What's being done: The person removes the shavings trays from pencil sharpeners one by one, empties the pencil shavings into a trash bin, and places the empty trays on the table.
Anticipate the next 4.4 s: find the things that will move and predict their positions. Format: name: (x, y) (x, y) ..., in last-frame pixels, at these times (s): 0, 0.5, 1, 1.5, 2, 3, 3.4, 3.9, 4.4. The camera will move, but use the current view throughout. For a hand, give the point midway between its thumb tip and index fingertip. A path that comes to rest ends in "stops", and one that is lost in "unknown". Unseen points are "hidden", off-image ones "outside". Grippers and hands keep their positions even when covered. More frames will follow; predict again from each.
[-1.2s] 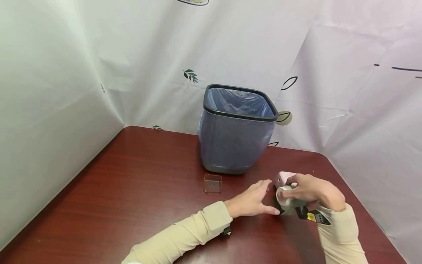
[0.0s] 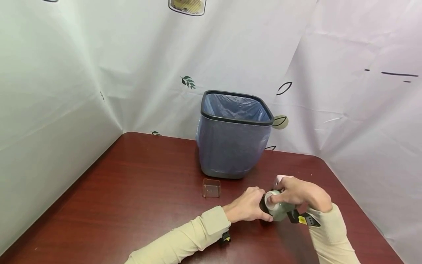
gray-green pencil sharpener: (278, 205) (279, 206) (291, 206) (294, 207) (292, 208) (287, 205) stops
smoky gray transparent shavings tray: (264, 207) (264, 207) (268, 207) (263, 204) (262, 195) (245, 171) (240, 168) stops
left hand: (268, 215) (267, 215) (263, 211) (259, 207) (257, 198) (239, 173) (234, 169) stops
right hand: (271, 204) (273, 203) (286, 201) (291, 204) (288, 202) (276, 175) (267, 144) (270, 122) (269, 122)

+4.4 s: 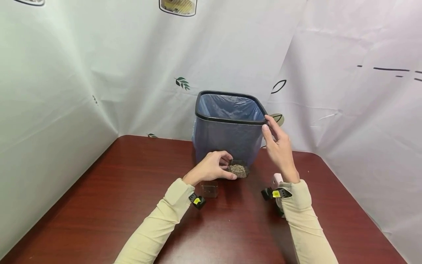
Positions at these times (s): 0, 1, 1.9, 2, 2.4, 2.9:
smoky gray transparent shavings tray: (238, 169) (239, 162) (239, 153) (239, 152) (243, 142) (246, 123)
left hand: (231, 170) (233, 163) (231, 154) (231, 152) (234, 141) (237, 121)

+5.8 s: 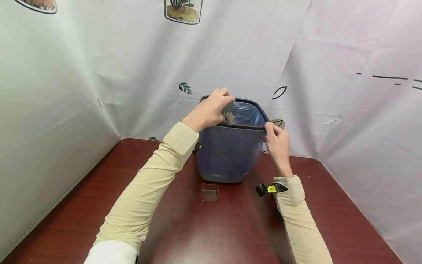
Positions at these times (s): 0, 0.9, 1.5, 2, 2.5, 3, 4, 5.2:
smoky gray transparent shavings tray: (228, 111) (229, 111) (231, 112) (230, 111) (227, 108) (233, 111) (247, 115) (253, 138)
left hand: (226, 109) (224, 108) (228, 108) (225, 104) (226, 105) (231, 105) (238, 112) (244, 137)

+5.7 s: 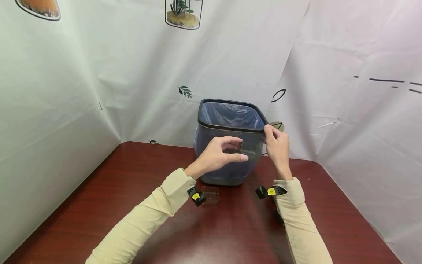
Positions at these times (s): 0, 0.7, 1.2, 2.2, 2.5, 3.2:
smoky gray transparent shavings tray: (249, 150) (245, 167) (239, 179) (231, 192) (231, 193) (233, 196)
left hand: (241, 150) (238, 167) (234, 179) (231, 191) (230, 193) (226, 197)

